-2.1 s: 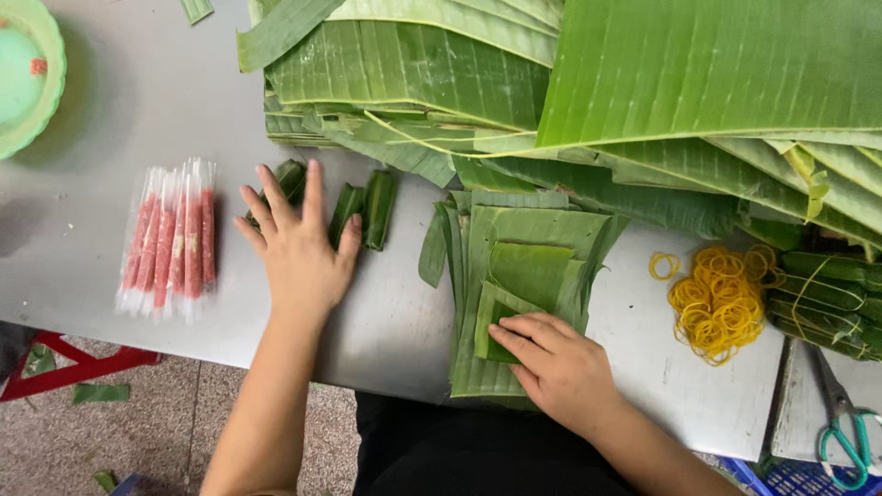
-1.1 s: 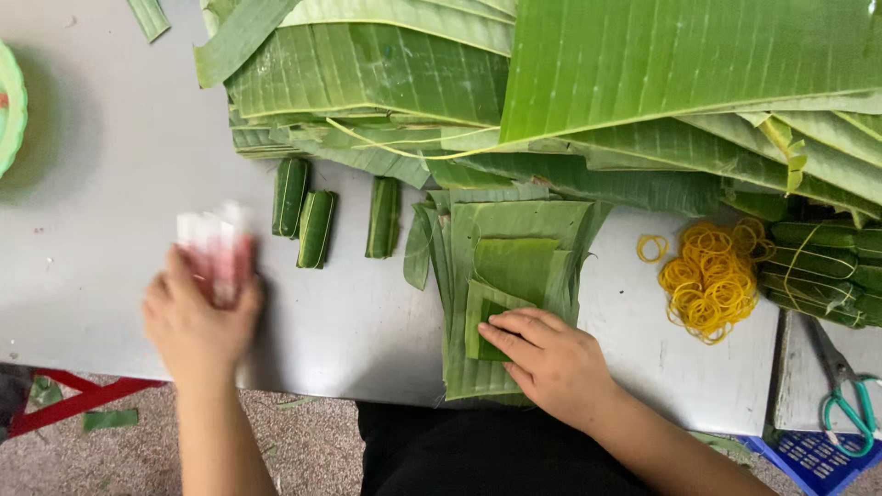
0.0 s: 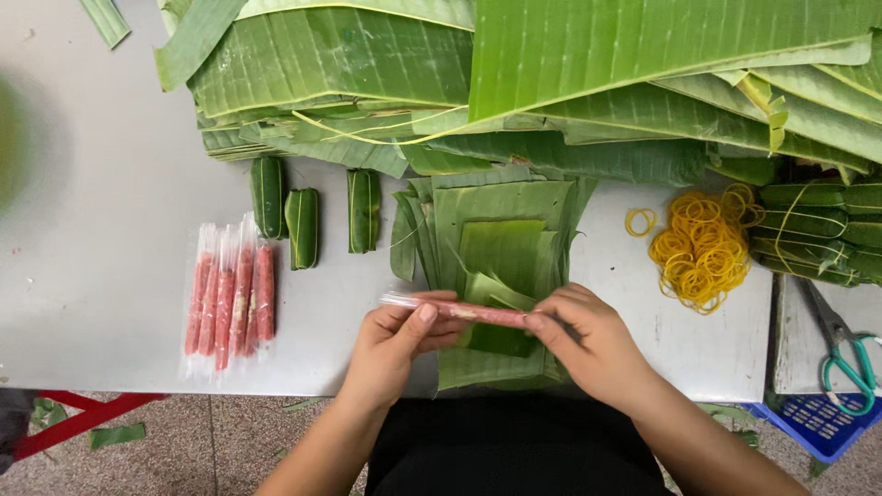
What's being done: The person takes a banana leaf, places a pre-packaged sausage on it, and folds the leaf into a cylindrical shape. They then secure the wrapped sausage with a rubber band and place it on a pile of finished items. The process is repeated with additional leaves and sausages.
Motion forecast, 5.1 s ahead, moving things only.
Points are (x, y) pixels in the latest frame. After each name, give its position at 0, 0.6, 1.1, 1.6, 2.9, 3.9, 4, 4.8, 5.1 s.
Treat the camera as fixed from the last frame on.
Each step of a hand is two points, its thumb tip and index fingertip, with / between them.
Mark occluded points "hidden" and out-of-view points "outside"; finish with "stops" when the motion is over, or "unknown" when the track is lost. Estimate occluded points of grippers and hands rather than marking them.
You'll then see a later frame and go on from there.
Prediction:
small bright green banana leaf pieces: (502, 280) (496, 280) (503, 275) (499, 253) (501, 301) hidden hidden hidden hidden
banana leaf wrapper: (499, 209) (499, 209) (499, 209) (499, 209) (502, 275) (487, 217) (493, 210) (519, 266) (543, 280)
left hand: (427, 307)/(449, 301) (473, 342)/(463, 309) (486, 320)/(488, 297) (481, 366)/(480, 340) (487, 315)/(488, 292) (483, 239)/(481, 195) (487, 234)/(485, 191) (523, 273)/(529, 224) (524, 343)/(528, 202)
right hand: (529, 325)/(530, 322) (513, 349)/(517, 315) (516, 324)/(515, 291) (517, 285)/(510, 250) (512, 325)/(511, 293) (505, 242)/(503, 199) (503, 235)/(503, 192) (533, 330)/(536, 232) (556, 341)/(560, 234)

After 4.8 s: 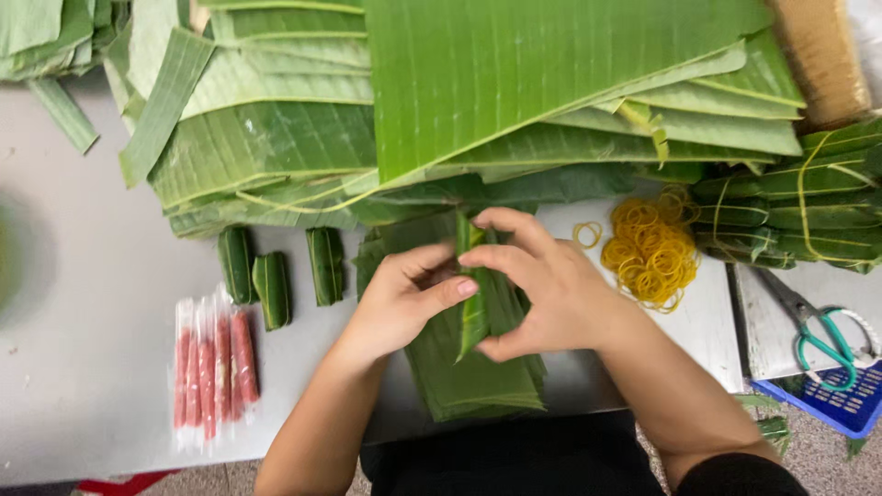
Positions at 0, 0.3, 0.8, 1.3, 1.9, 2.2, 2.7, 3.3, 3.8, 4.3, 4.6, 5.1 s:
banana leaf wrapper: (471, 287) (492, 289) (504, 322) (517, 326) (532, 331) (541, 352) (491, 309) (524, 386) (501, 297) (487, 345) (502, 311) (472, 404)
yellow rubber band: hidden hidden hidden hidden hidden hidden hidden (565, 298) (502, 294) (528, 304) (503, 303) (517, 372)
left hand: (472, 293)/(476, 246) (481, 359)/(469, 227) (489, 339)/(510, 264) (486, 316)/(510, 267) (516, 372)/(539, 270) (539, 399)/(544, 289) (504, 367)/(476, 241) (509, 426)/(529, 291) (513, 346)/(513, 238) (528, 363)/(454, 300) (524, 357)/(482, 243) (465, 462)/(496, 327)
right hand: (489, 346)/(473, 255) (508, 353)/(491, 254) (501, 350)/(484, 310) (478, 330)/(473, 281) (556, 297)/(544, 286) (560, 304)/(547, 297) (657, 240)/(664, 234) (600, 294)/(571, 305) (512, 355)/(521, 339) (545, 310)/(521, 261) (530, 357)/(499, 304) (531, 327)/(490, 324)

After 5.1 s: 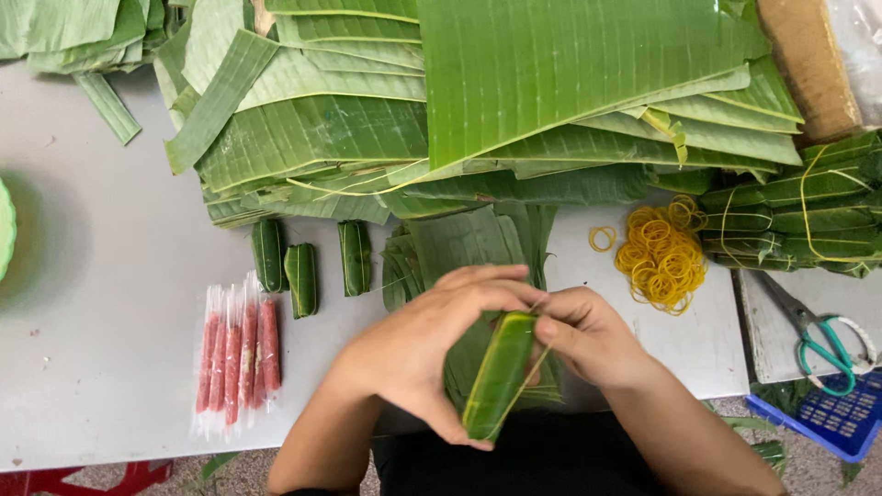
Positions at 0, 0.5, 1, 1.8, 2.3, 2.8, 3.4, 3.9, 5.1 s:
banana leaf wrapper: (499, 375) (322, 286) (310, 285) stops
large bright green banana leaf: (568, 58) (568, 48) (506, 147) (496, 207) (506, 222) (361, 237) (395, 254) (208, 240) (514, 374)
yellow rubber band: (531, 361) (325, 284) (329, 276) stops
left hand: (483, 443)/(517, 311) (356, 326)/(308, 264) (423, 229)/(433, 199) (436, 289)/(406, 247) (474, 279)/(477, 255) (362, 230)/(372, 209) (399, 265)/(412, 233) (226, 237)/(246, 204) (525, 358)/(537, 334)
right hand: (545, 319)/(504, 318) (548, 129)/(539, 98) (559, 290)/(548, 273) (543, 312)/(542, 335) (544, 300)/(542, 258) (575, 324)/(534, 298) (504, 310)/(504, 274) (663, 411)/(677, 431) (524, 375)/(537, 330)

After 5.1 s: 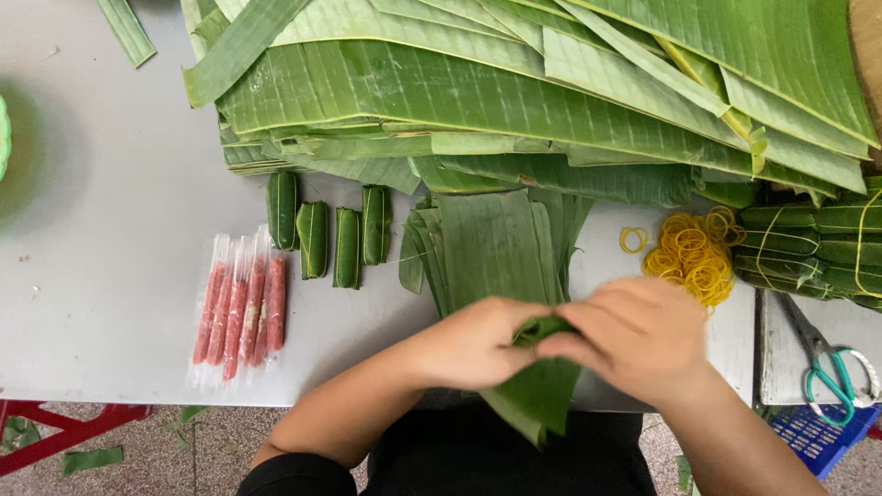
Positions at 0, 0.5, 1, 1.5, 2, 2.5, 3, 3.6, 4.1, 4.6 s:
bunch of plastic-wrapped pink sausages: (240, 306) (240, 306) (240, 306) (240, 306) (254, 275) (251, 297) stops
plastic-wrapped pink sausage: hidden hidden hidden hidden (253, 288) (482, 295) (495, 302) hidden hidden hidden
large bright green banana leaf: (535, 365) (526, 321) (502, 271) (498, 267) (498, 267) (498, 267) (498, 267) (497, 252) (499, 241) (491, 293)
left hand: (547, 350)/(560, 328) (505, 373)/(503, 327) (309, 298)/(291, 290) (301, 306)/(277, 292) (279, 307)/(266, 300) (479, 302)/(479, 290) (463, 303)/(448, 312) (486, 289)/(479, 274) (486, 267)/(477, 250) (478, 372)/(490, 351)
right hand: (548, 368)/(568, 324) (562, 323)/(557, 296) (487, 338)/(476, 306) (486, 347)/(477, 314) (487, 344)/(477, 312) (524, 323)/(512, 306) (530, 303)/(549, 310) (510, 300)/(507, 272) (506, 274)/(504, 252) (507, 312)/(503, 287)

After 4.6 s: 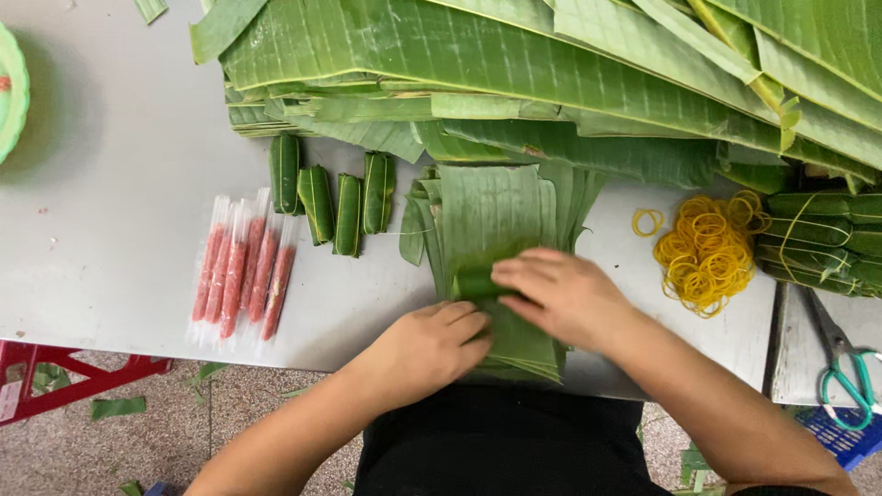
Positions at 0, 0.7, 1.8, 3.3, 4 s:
banana leaf wrapper: (493, 248) (492, 258) (483, 223) (552, 291) (540, 328)
left hand: (468, 362)/(481, 341) (484, 285)/(483, 262) (474, 250)/(474, 218) (524, 353)/(538, 213) (512, 326)/(557, 260)
right hand: (503, 301)/(499, 275) (505, 310)/(509, 271) (505, 259)/(493, 225) (543, 348)/(558, 257) (525, 333)/(517, 303)

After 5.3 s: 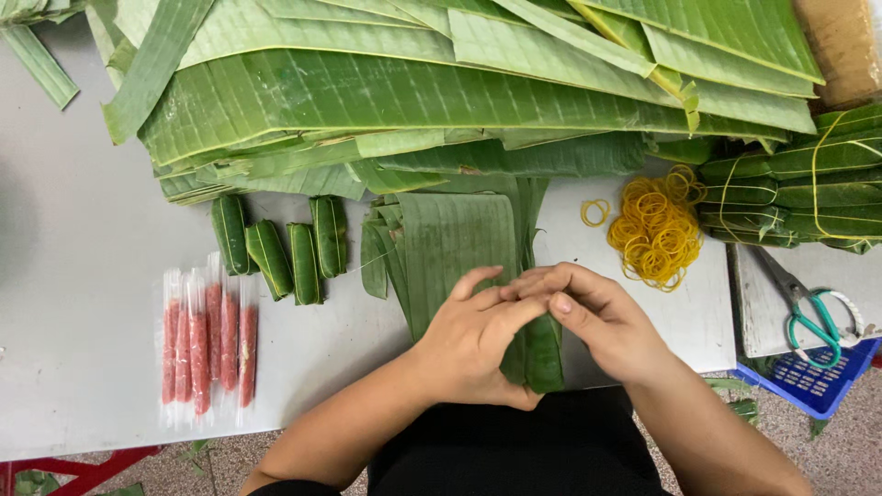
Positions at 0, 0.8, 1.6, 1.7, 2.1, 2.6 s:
banana leaf wrapper: (536, 344) (509, 319) (504, 332) (487, 290) (477, 278) (435, 267)
yellow rubber band: hidden hidden (527, 268) (506, 282) (464, 290) (465, 306)
left hand: (539, 389)/(549, 293) (516, 386)/(506, 253) (498, 383)/(495, 258) (493, 353)/(472, 236) (462, 343)/(470, 215) (453, 322)/(395, 216)
right hand: (559, 292)/(533, 297) (646, 222)/(654, 218) (557, 260)/(549, 272) (540, 320)/(529, 312) (490, 362)/(493, 356) (602, 355)/(530, 345)

